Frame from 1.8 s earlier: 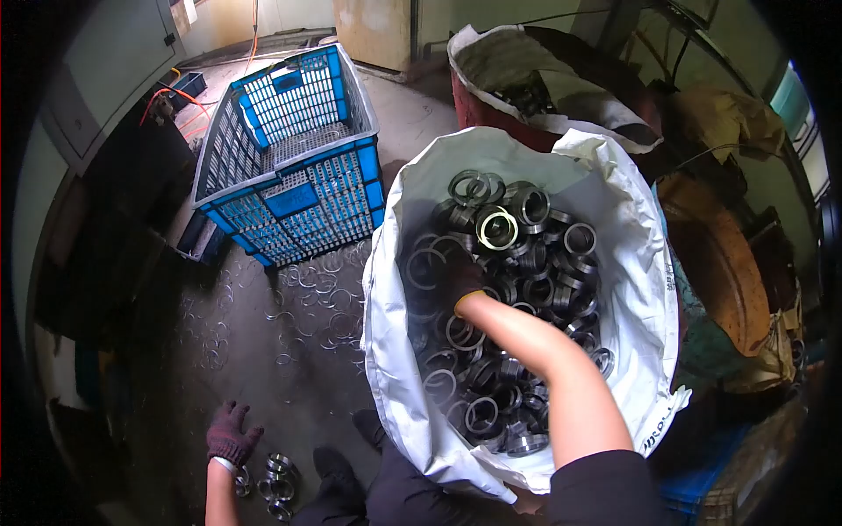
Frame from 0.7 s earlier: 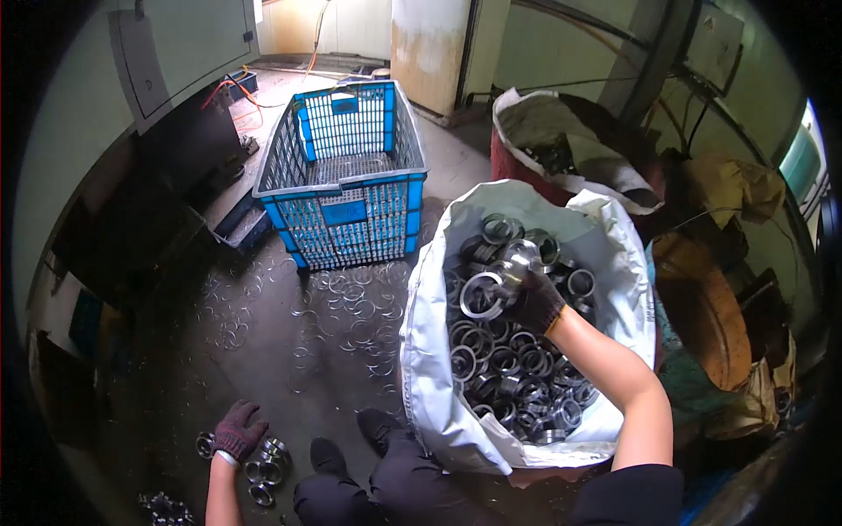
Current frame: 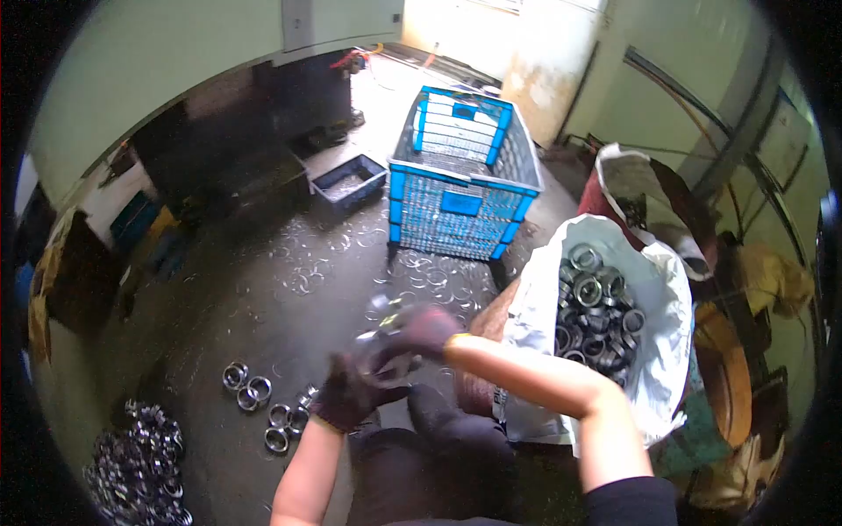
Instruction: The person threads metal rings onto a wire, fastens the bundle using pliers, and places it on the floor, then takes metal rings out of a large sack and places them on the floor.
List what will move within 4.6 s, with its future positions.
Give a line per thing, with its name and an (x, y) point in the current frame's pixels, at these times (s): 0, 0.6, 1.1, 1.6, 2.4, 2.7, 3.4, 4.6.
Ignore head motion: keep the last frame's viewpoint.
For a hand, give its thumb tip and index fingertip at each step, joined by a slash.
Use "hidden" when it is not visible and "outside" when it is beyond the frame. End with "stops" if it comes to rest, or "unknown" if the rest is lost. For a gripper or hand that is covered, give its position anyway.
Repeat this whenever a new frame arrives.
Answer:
bunch of shiny metal rings: (379, 339) (302, 414) (285, 401) (301, 397) stops
bunch of shiny metal rings: hidden hidden hidden hidden (570, 298) (540, 336) (580, 302) (380, 317)
left hand: (355, 360)/(391, 336) (293, 405)/(305, 398) (280, 401)/(287, 404) (312, 384)/(307, 379) (323, 391)/(319, 385) (333, 396)/(327, 391) (456, 320)/(451, 300) (352, 330)/(361, 324)
right hand: (386, 347)/(394, 335) (353, 390)/(340, 375) (567, 311)/(571, 309) (570, 310)/(573, 304) (571, 305)/(572, 301) (543, 337)/(542, 334) (594, 293)/(589, 281) (384, 304)/(376, 300)

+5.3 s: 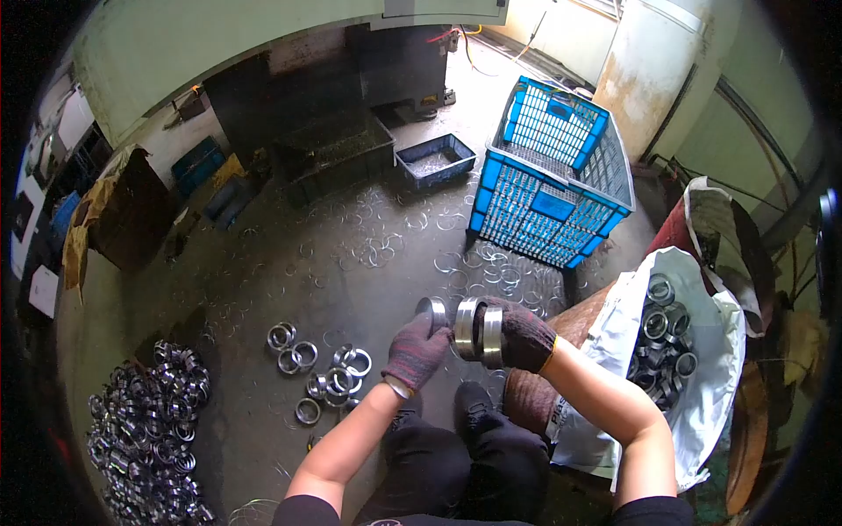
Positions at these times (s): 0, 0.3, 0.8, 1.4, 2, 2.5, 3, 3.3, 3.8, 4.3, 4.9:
bunch of shiny metal rings: (466, 329) (456, 329) (431, 335) (409, 353) (395, 356) (318, 376) (323, 386) (323, 386) hidden hidden hidden
left hand: (445, 329)/(436, 326) (436, 334)/(434, 332) (433, 342)/(433, 318) (438, 345)/(452, 326) (416, 365)/(419, 344) (317, 376)/(306, 372) (322, 394)/(310, 381) (336, 391)/(326, 376) (375, 383)/(364, 367) (342, 403)/(330, 389) (332, 403)/(322, 389)
right hand: (471, 351)/(464, 329) (464, 343)/(456, 318) (451, 327)/(435, 328) (428, 345)/(433, 345) (519, 271)/(507, 265) (542, 246)/(536, 241) (554, 241)/(566, 233) (681, 257)/(683, 247) (609, 373)/(609, 368) (618, 343)/(616, 340) (662, 276)/(666, 264)

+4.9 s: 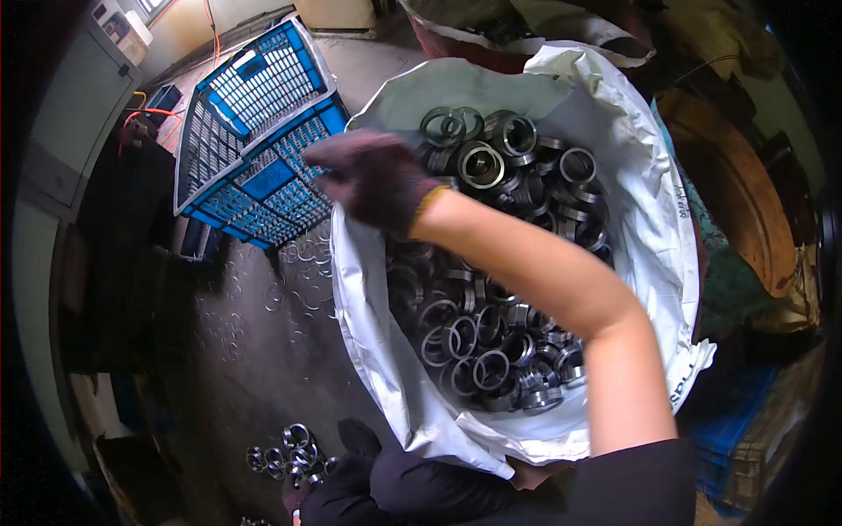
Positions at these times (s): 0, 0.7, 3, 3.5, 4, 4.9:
bunch of shiny metal rings: hidden (439, 314) (233, 502) (242, 506) (264, 471) (242, 489)
left hand: (294, 495)/(283, 489) (294, 488)/(284, 481) (220, 523)/(221, 510) (230, 519)/(231, 508) (298, 495)/(294, 490) (225, 503)/(220, 487)
right hand: (321, 181)/(311, 161) (452, 335)/(424, 302) (228, 508)/(220, 498) (239, 520)/(224, 508) (246, 473)/(248, 481) (227, 495)/(214, 468)

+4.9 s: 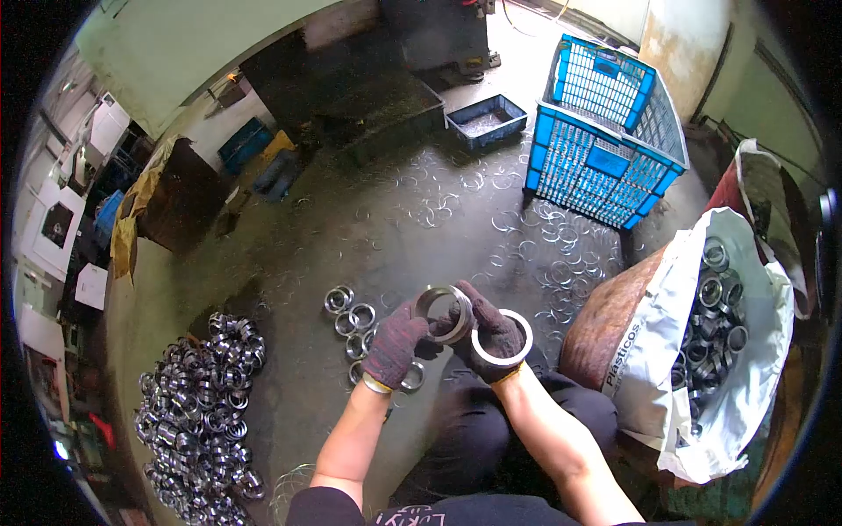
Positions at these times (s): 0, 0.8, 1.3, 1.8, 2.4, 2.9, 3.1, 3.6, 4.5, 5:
bunch of shiny metal rings: (474, 326) (444, 349) (408, 329) (403, 347) (413, 362) (367, 348) (365, 343) (375, 334) hidden hidden
left hand: (433, 321)/(432, 302) (427, 351)/(433, 339) (417, 346)/(428, 330) (436, 363)/(439, 342) (434, 367)/(435, 353) (362, 347)/(352, 342) (363, 344)/(348, 337) (366, 325)/(349, 314) (558, 262)/(555, 265) (569, 260)/(555, 232)
right hand: (465, 318)/(462, 285) (434, 331)/(431, 306) (481, 297)/(453, 285) (452, 305)/(454, 302) (453, 329)/(446, 315) (533, 266)/(516, 258) (558, 244)/(541, 234) (565, 217)/(563, 202) (744, 215)/(731, 192) (665, 346)/(667, 343)

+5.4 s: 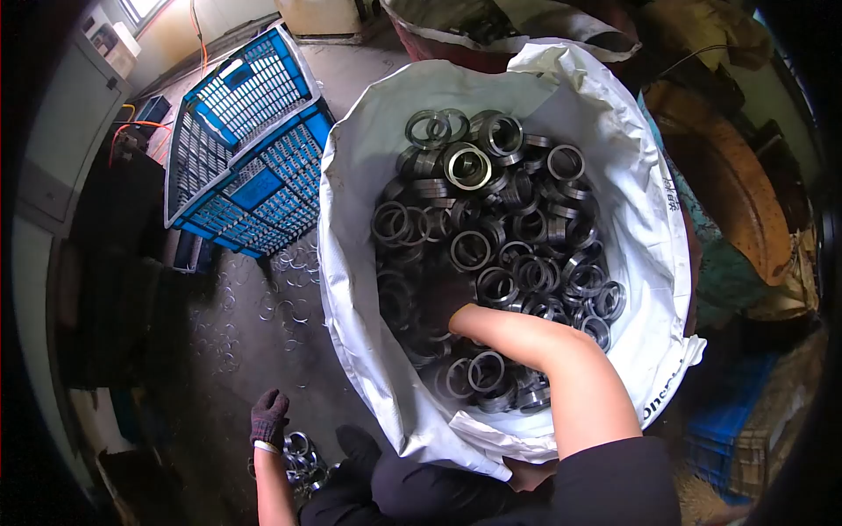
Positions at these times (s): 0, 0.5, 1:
bunch of shiny metal rings: (432, 326) (439, 324) (476, 345)
right hand: (430, 306)/(436, 297) (442, 314)/(445, 303) (477, 334)/(459, 317)

